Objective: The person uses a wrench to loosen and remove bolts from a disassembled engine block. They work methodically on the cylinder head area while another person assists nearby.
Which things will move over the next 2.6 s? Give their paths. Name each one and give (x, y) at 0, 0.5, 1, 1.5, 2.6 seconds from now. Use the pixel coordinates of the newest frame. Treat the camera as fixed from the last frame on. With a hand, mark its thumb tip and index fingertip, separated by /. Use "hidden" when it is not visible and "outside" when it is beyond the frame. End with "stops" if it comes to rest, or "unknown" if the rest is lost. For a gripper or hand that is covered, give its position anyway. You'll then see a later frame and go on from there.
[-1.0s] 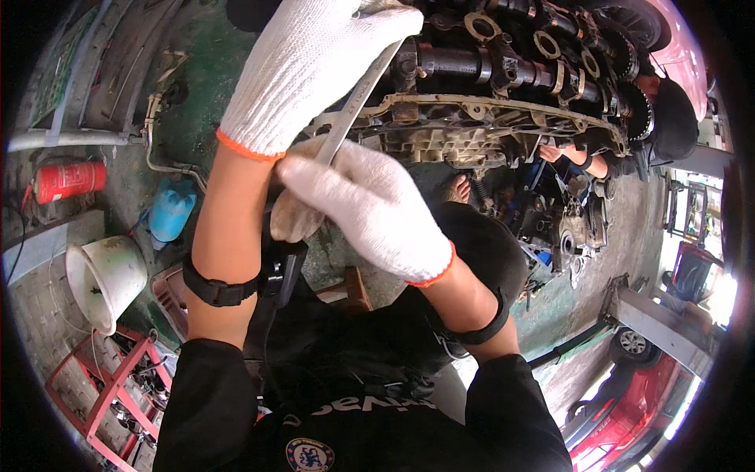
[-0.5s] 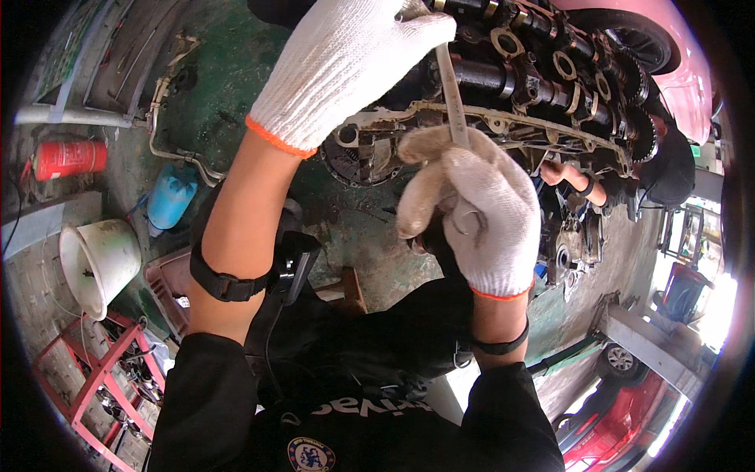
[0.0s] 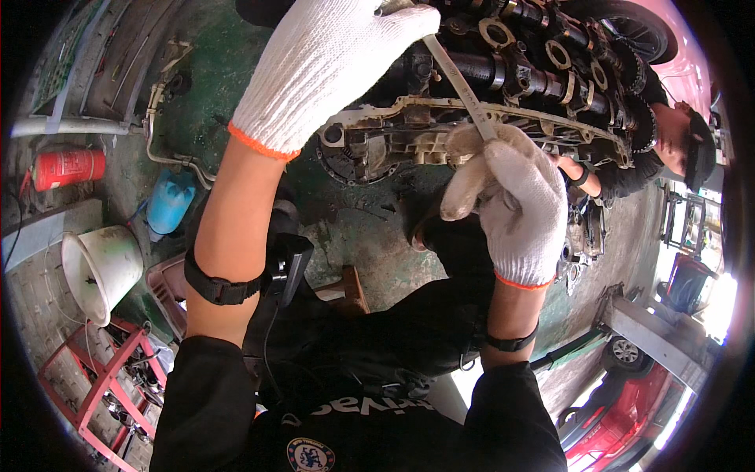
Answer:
silver combination wrench: (471, 103) (410, 109) (408, 101) (467, 83) (479, 93)
left hand: (449, 17)/(407, 32) (436, 12)/(406, 28) outside/(404, 14) outside/(384, 3) (418, 19)/(397, 15)
right hand: (498, 144)/(455, 142) (403, 163)/(375, 157) (394, 174)/(368, 160) (481, 135)/(455, 130) (523, 127)/(491, 112)

